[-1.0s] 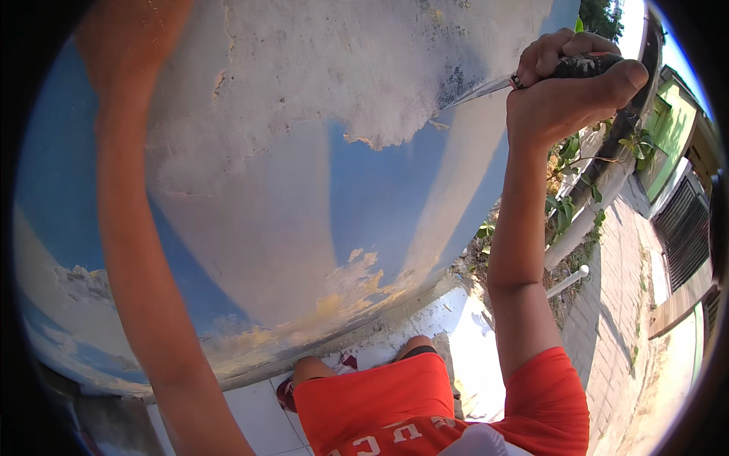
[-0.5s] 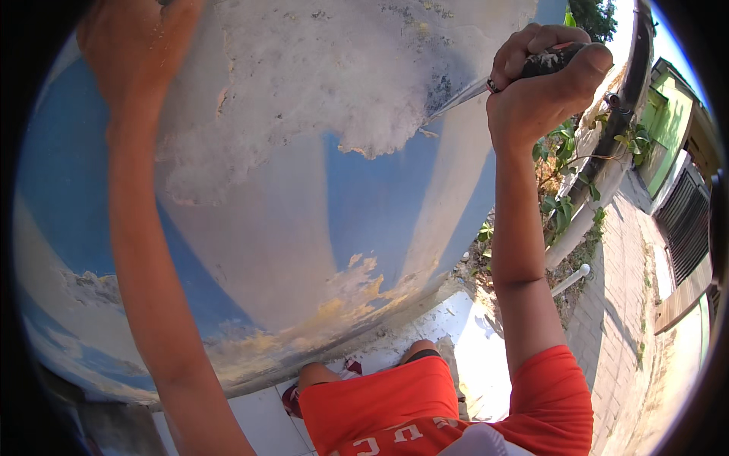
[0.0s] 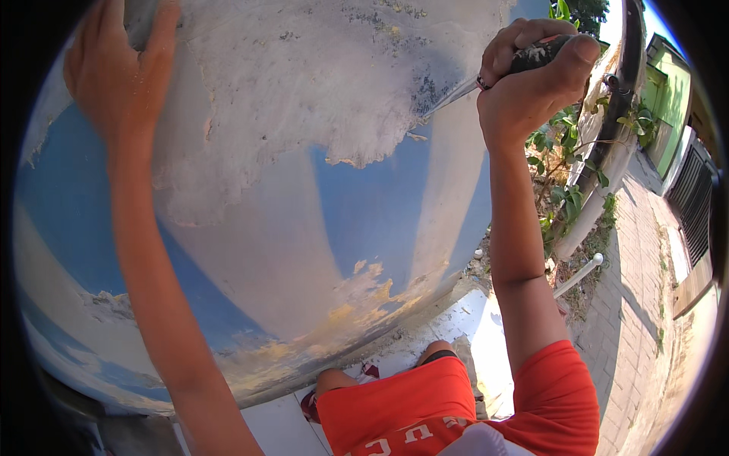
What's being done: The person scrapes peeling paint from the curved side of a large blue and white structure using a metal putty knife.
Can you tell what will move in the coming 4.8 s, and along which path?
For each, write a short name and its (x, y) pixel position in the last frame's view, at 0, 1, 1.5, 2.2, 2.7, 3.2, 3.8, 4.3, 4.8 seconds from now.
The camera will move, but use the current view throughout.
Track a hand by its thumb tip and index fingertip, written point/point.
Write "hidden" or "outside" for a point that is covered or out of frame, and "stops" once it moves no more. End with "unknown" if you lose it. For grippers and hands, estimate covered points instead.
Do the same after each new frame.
metal putty knife with black handle: (482, 81) (468, 78) (458, 97) (468, 76) (480, 81) (494, 204) (484, 452) (483, 435) (481, 433)
right hand: (593, 44)/(513, 33) (546, 4)/(492, 31) (553, 12)/(495, 42) (586, 19)/(508, 26) (532, 13)/(492, 41) (477, 201)/(488, 214) (477, 449)/(483, 448) (477, 431)/(479, 433) (476, 431)/(479, 432)

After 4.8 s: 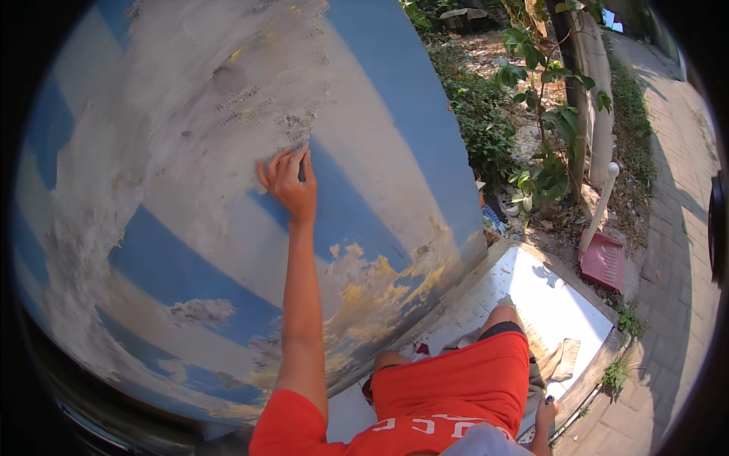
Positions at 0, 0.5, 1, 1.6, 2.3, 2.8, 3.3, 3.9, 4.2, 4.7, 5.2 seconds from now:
metal putty knife with black handle: (549, 401) (558, 395) (564, 380) (572, 353) (531, 266) (318, 144) (295, 150) (292, 157) (290, 165) (291, 157) (281, 173)
left hand: (308, 152)/(305, 149) (314, 142)/(309, 141) (325, 169)/(322, 174) (317, 137)/(314, 141) (195, 198)/(178, 196) (185, 203)/(163, 197) stops
right hand: (543, 399)/(548, 400) (550, 393)/(556, 395) (556, 376)/(560, 377) (564, 348)/(570, 341) (550, 220)/(545, 225) (346, 68)/(333, 87) (305, 87)/(306, 100) (303, 105)/(305, 113) (302, 106)/(304, 110) (308, 98)/(308, 108) (289, 126)/(303, 118)

